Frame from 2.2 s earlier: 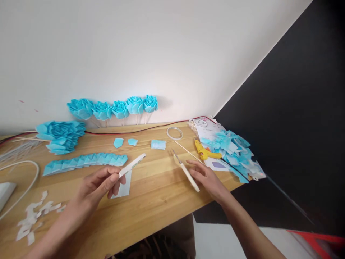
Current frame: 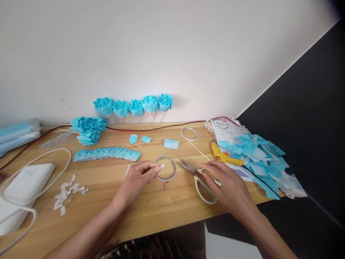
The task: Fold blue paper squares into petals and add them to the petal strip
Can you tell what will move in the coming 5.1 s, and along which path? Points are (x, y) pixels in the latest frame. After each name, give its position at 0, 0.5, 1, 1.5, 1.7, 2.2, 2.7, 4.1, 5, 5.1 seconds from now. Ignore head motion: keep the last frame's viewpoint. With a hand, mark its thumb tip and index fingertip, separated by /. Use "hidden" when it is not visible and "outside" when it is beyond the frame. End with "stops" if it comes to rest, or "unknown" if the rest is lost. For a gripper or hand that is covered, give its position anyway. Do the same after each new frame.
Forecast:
thin white tape roll: (165, 168) (165, 168) (165, 168) (165, 168) (165, 168) (165, 168) (160, 151) (147, 152) (157, 179) (156, 180)
small white tape piece: (162, 166) (169, 163) (183, 157) stops
left hand: (161, 167)/(160, 171) (163, 169)/(166, 166) (160, 167)/(162, 165) (163, 171)/(165, 172) (163, 171)/(166, 171) (161, 174)/(166, 173) (158, 162)/(159, 163) (152, 164)/(154, 161) (159, 173)/(170, 165) (160, 173)/(170, 169)
right hand: (205, 173)/(198, 166) (175, 163)/(174, 169) (187, 154)/(187, 160) (182, 156)/(184, 159) (181, 156)/(184, 158) (184, 152)/(184, 147) (202, 169)/(200, 164) (165, 163)/(163, 167) (167, 172)/(164, 179) (167, 173)/(164, 179)

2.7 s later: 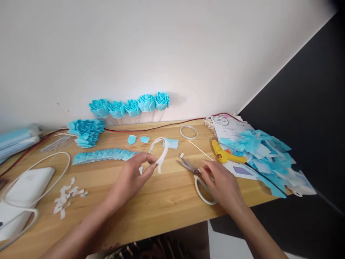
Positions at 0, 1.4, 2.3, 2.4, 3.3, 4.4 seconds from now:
white-handled scissors: (198, 176) (198, 176) hidden hidden (198, 177) (177, 185)
thin white tape roll: (158, 153) (145, 154) (154, 183) (153, 183) (150, 179) (150, 182)
small white tape piece: (182, 155) (182, 155) (182, 155) (182, 155) (182, 155) (150, 156)
left hand: (155, 165)/(157, 166) (150, 167)/(152, 163) (156, 176)/(167, 168) (157, 176)/(168, 172) (152, 166)/(154, 171) (156, 170)/(159, 179)
right hand: (203, 170)/(201, 165) (163, 166)/(161, 170) (165, 175)/(162, 182) (164, 176)/(161, 182) (206, 187)/(201, 175) (176, 203)/(165, 180)

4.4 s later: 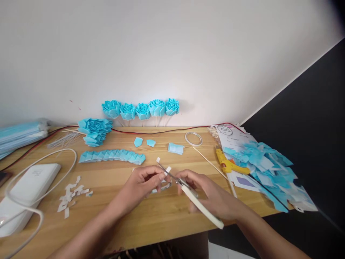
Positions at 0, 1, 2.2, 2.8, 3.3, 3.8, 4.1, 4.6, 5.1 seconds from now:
white-handled scissors: (187, 190) (183, 170) (181, 174) (186, 180) (177, 177) (176, 177) (177, 178) (187, 176) (188, 161)
thin white tape roll: (161, 185) (160, 176) (158, 167) (154, 164) (149, 165) (149, 165) (149, 166) (150, 164) (162, 172)
small white tape piece: (158, 159) (169, 129) (157, 126) (164, 150) (154, 148) (153, 148) (154, 148) (164, 138) (179, 127)
small white tape piece: hidden hidden hidden hidden (161, 159) (161, 157) (163, 155) (168, 151) (179, 136)
left hand: (167, 173)/(169, 183) (165, 170)/(166, 174) (158, 165)/(164, 163) (156, 160)/(160, 167) (155, 163)/(161, 163) (155, 162)/(156, 174) (155, 163)/(156, 174) (155, 163)/(155, 172) (158, 170)/(164, 172)
right hand: (186, 208)/(174, 184) (173, 183)/(176, 161) (167, 182)/(168, 162) (182, 187)/(180, 168) (170, 185)/(170, 168) (169, 186)/(171, 170) (170, 186)/(172, 173) (179, 179)/(181, 168) (177, 169)/(179, 155)

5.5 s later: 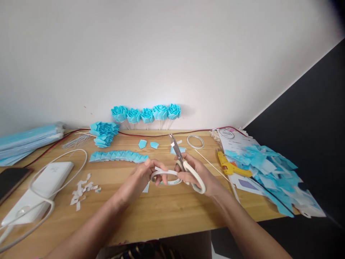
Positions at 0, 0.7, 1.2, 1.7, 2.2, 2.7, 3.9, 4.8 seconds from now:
white-handled scissors: (183, 162) (228, 164) (194, 189) (187, 189) (184, 193) (173, 205) (186, 190) (183, 177)
thin white tape roll: (167, 177) (188, 175) (188, 170) stops
small white tape piece: (170, 135) (170, 148) (170, 158) (166, 169) (168, 163) hidden (170, 175) (175, 169)
small white tape piece: (172, 144) hidden hidden (169, 183) (171, 176) hidden hidden hidden
left hand: (152, 159)/(167, 172) (193, 190)/(202, 189) (162, 182)/(164, 185) (149, 184)/(149, 187) (143, 186)/(147, 188) (153, 185)/(156, 177) (82, 178)/(86, 180) (82, 184)/(89, 183)
right hand: (176, 178)/(177, 164) (236, 165)/(214, 157) (189, 200)/(185, 183) (192, 196)/(183, 181) (181, 203)/(178, 188) (179, 209)/(167, 202) (190, 197)/(189, 185) (185, 180)/(182, 177)

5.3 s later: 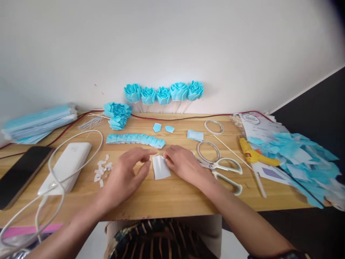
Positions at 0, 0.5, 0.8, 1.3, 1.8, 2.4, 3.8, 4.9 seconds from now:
white-handled scissors: (217, 168) (217, 168) (217, 168) (217, 168) (217, 167) (208, 156) (201, 150) (201, 150)
thin white tape roll: (208, 152) (208, 152) (211, 153) (217, 145) stops
pale blue paper square: (161, 167) (163, 164) (165, 164) (158, 159) (156, 155) (156, 155) (156, 148) (157, 148)
small white tape piece: (193, 154) (193, 154) (193, 154) (193, 154) (194, 154) (188, 141) stops
left hand: (148, 161)/(155, 154) (164, 158)/(168, 150) (168, 156)/(168, 151) (160, 150)/(161, 149) (155, 145)/(156, 142) (157, 146)/(156, 143) (157, 146)/(160, 142) (160, 147)/(162, 144)
right hand: (169, 157)/(167, 159) (219, 166)/(209, 159) (217, 152)/(213, 154) (229, 140)/(226, 140) (229, 170)/(221, 160) (216, 163)/(213, 152) (170, 153)/(165, 151) (169, 154)/(165, 150)

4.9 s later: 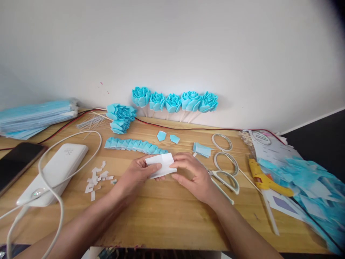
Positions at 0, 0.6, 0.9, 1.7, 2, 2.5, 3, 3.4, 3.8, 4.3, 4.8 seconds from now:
pale blue paper square: (161, 165) (162, 165) (162, 166) (164, 165) (163, 166) (168, 166) (169, 162) (168, 168) stops
left hand: (165, 164)/(166, 157) (167, 166)/(168, 164) (165, 167)/(167, 163) (168, 168)/(169, 158) (167, 171)/(167, 156) (164, 169)/(165, 150) (171, 168)/(168, 173) (169, 171)/(167, 177) (168, 169)/(163, 177) (165, 163)/(162, 176) (167, 170)/(161, 181)
right hand: (174, 173)/(170, 168) (175, 169)/(173, 170) (173, 170)/(172, 160) (175, 168)/(171, 156) (175, 167)/(172, 153) (171, 174)/(170, 149) (170, 172)/(169, 152) (172, 167)/(169, 168) (170, 171)/(170, 167) (169, 174)/(169, 152) (173, 168)/(170, 153)

